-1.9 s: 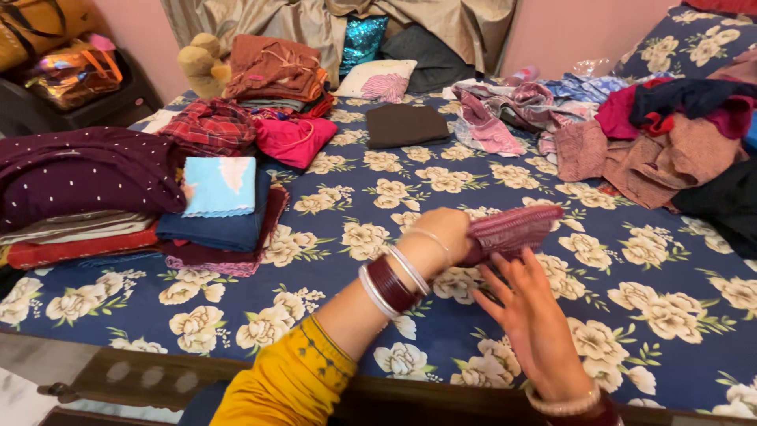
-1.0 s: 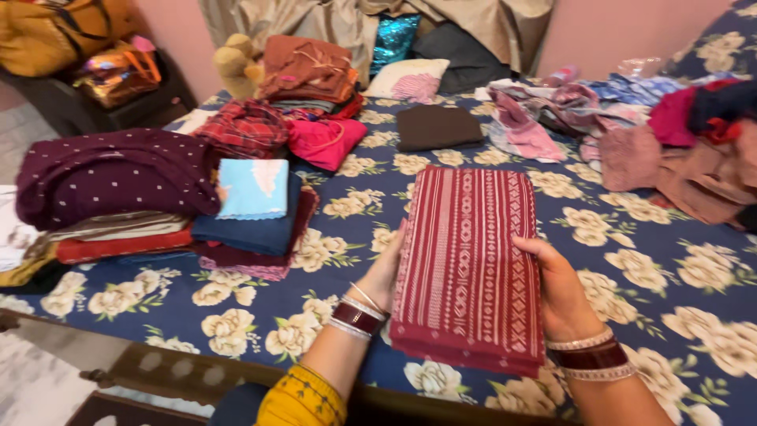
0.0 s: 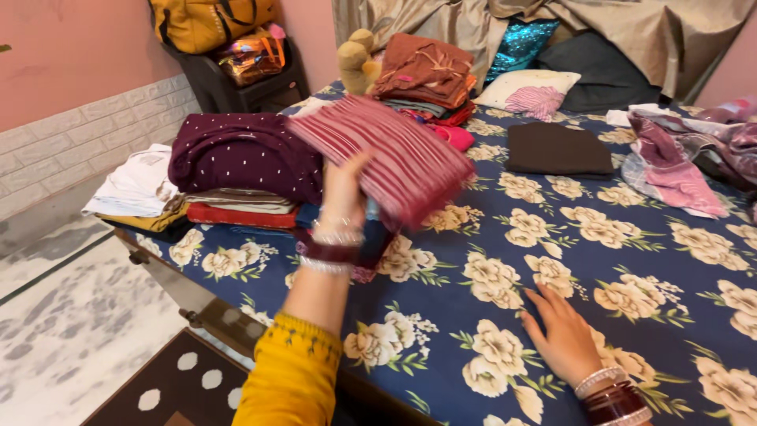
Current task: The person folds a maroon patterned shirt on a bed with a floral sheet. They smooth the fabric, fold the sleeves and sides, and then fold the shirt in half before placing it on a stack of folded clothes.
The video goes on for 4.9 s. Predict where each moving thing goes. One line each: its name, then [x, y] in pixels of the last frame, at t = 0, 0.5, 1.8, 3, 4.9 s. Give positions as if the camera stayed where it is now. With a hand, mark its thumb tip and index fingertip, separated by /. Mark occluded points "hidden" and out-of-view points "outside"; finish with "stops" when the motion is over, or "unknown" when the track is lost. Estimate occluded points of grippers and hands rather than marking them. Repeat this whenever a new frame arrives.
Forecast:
folded maroon patterned shirt: [384, 156] [255, 135] [304, 153] hidden hidden
left hand: [367, 154]/[356, 133] [264, 140]/[248, 130] [515, 269]/[495, 252] [575, 245]/[570, 235] [570, 272]/[579, 241]
right hand: [523, 317]/[529, 292] [528, 314]/[531, 290] [715, 337]/[727, 322] [755, 253]/outside outside

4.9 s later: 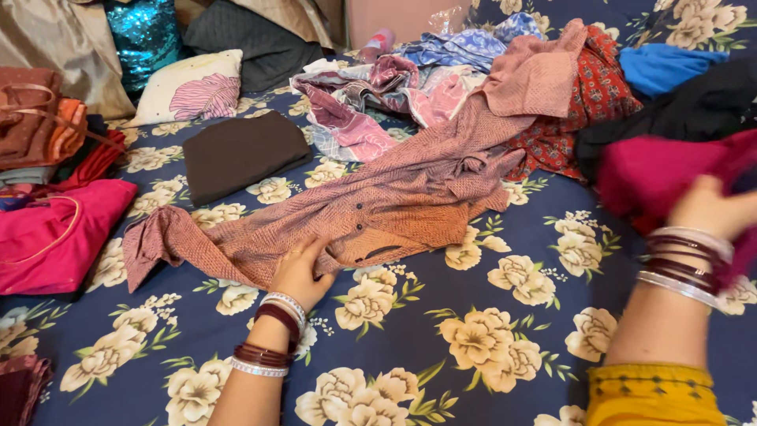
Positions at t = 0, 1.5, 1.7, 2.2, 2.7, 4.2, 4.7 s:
dusty pink buttoned shirt: [396, 195] [385, 243] [379, 232] [373, 235] [366, 296] outside outside
magenta garment: [674, 178] [584, 187] [592, 170] [626, 181] stops
left hand: [332, 274]/[325, 236] [240, 242]/[245, 218] [409, 308]/[394, 247] [385, 286]/[381, 271] [280, 336]/[276, 330] outside unknown
right hand: [686, 177]/[743, 170] [470, 212]/[473, 192] [578, 205]/[576, 185] [561, 210]/[561, 196] [526, 279]/[519, 269] [630, 421]/[632, 371] outside

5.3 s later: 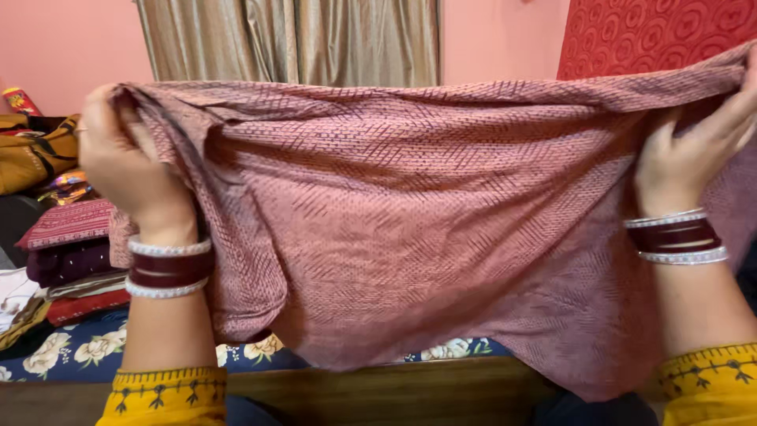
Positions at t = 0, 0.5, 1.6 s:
dusty pink buttoned shirt: [414, 225] [434, 337] [471, 344]
left hand: [116, 110]/[125, 94] [256, 242]/[253, 247] [406, 301]/[392, 281]
right hand: [672, 118]/[742, 71] [529, 247]/[543, 221] [609, 270]/[635, 234]

